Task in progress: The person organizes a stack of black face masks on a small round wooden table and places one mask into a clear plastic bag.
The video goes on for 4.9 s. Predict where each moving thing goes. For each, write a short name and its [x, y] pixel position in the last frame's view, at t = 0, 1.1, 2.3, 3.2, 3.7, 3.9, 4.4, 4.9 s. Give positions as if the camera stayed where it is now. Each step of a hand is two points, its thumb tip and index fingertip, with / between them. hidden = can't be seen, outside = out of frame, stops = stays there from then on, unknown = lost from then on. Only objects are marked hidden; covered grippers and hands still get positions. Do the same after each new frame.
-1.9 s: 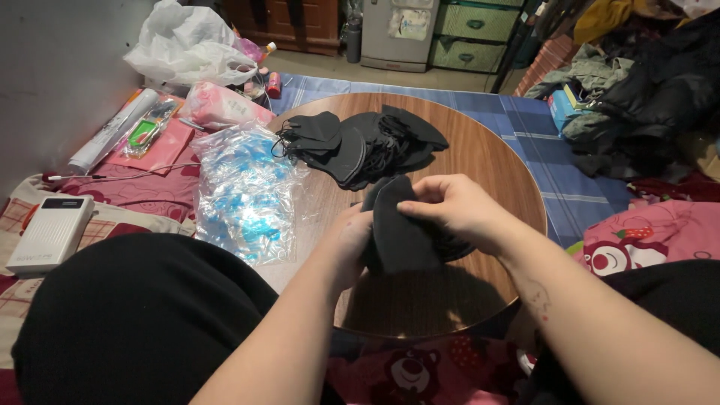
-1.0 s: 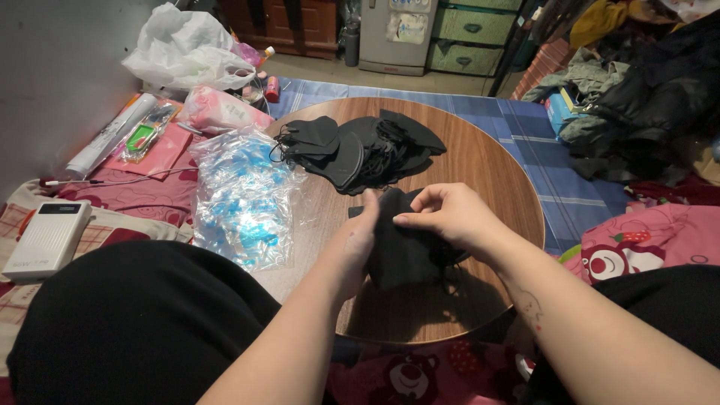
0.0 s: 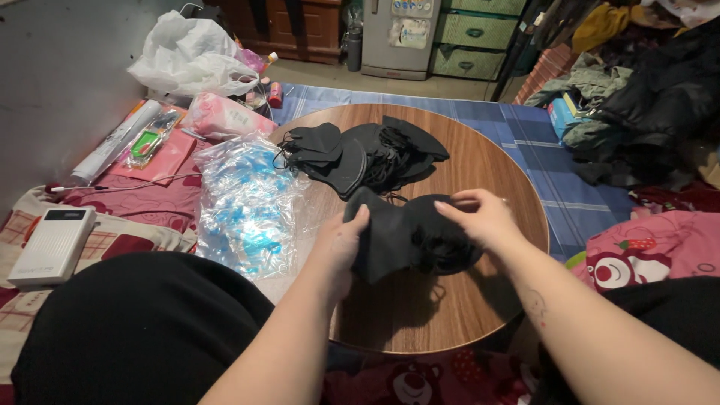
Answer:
stack of black face masks: [385, 236] [395, 252] [394, 253] [403, 256] [407, 254] [405, 251] [392, 229] [387, 234]
black face mask: [441, 219] [442, 208] [399, 234] [404, 242] [407, 245] [405, 245] hidden hidden
left hand: [368, 198]/[374, 208] [385, 214]/[379, 224] [400, 221]/[400, 220] [364, 191]/[388, 220] [386, 193]/[406, 219] [407, 208]/[413, 219] [367, 193]/[369, 201] [367, 195]/[366, 203]
right hand: [434, 207]/[454, 200] [461, 226]/[464, 185] [403, 235]/[392, 211] [400, 222]/[410, 219] [401, 225]/[418, 227] [400, 223]/[412, 210] [431, 197]/[443, 208] [451, 241]/[480, 214]

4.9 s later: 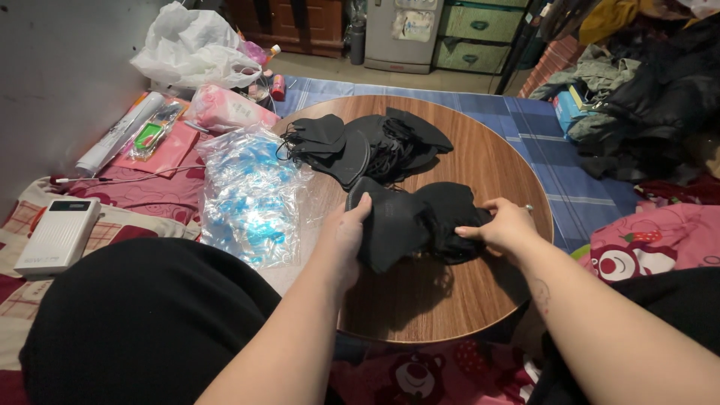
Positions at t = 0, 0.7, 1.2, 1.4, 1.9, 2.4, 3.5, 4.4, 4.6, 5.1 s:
stack of black face masks: [390, 225] [396, 233] [400, 237] [400, 236] [400, 236] [401, 231] [401, 239] [406, 237] stops
black face mask: [452, 210] [455, 207] [458, 206] [459, 206] [461, 206] [441, 153] [404, 216] [403, 212] [404, 211] hidden
left hand: [371, 185]/[369, 195] [378, 193]/[376, 202] [382, 197]/[378, 207] [383, 197]/[378, 207] [384, 198]/[379, 208] [387, 193]/[383, 203] [355, 171]/[384, 198] [406, 192]/[406, 199] [403, 194]/[401, 199] [421, 198]/[412, 199]
right hand: [455, 233]/[484, 208] [458, 213]/[488, 196] [462, 219]/[483, 196] [463, 221]/[488, 201] [462, 217]/[488, 206] [438, 165]/[465, 133] [398, 218]/[407, 200] [400, 227]/[407, 206] [397, 227]/[406, 207] [406, 204]/[408, 190]

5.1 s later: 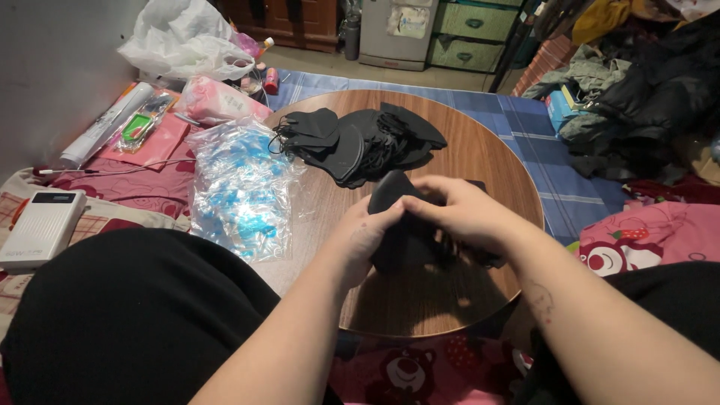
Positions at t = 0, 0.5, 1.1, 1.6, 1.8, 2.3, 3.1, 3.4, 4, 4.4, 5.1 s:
stack of black face masks: [403, 231] [404, 232] [404, 220] [405, 217] [412, 190] [404, 199] [465, 211] [404, 212] [436, 190] [441, 187] [441, 187]
clear plastic bag: hidden hidden [242, 194] [253, 181] [326, 151] [372, 158] [369, 209] [353, 162] [384, 171] [387, 169] [387, 175]
left hand: [415, 194]/[406, 195] [406, 184]/[403, 207] [292, 231]/[265, 196] [288, 214]/[285, 194] [332, 191]/[336, 153] [377, 209]/[377, 179] [365, 192]/[347, 178] [330, 189]/[320, 159] [371, 215]/[376, 167] [372, 191]/[375, 168] [361, 194]/[368, 180]
right hand: [400, 199]/[402, 186] [404, 222]/[407, 221] [410, 215]/[415, 214] [411, 211]/[417, 209] [425, 174]/[417, 166] [415, 178]/[410, 172] [400, 238]/[385, 224] [416, 219]/[414, 197] [444, 170]/[449, 181] [451, 171]/[456, 180] [452, 169]/[468, 183]

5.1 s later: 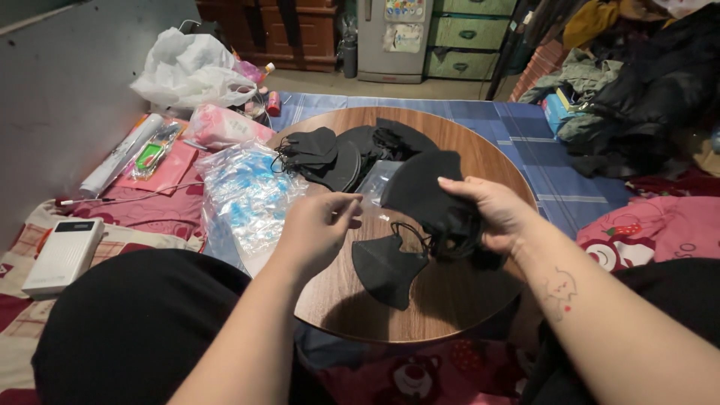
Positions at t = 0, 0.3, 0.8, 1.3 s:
stack of black face masks: [430, 197] [419, 207] [413, 213] [421, 206]
left hand: [353, 208]/[359, 195] [342, 204]/[346, 206] [318, 217]/[324, 219] [370, 212]/[349, 192]
right hand: [438, 180]/[455, 192] [427, 194]/[443, 202] [420, 204]/[433, 206] [425, 195]/[440, 198]

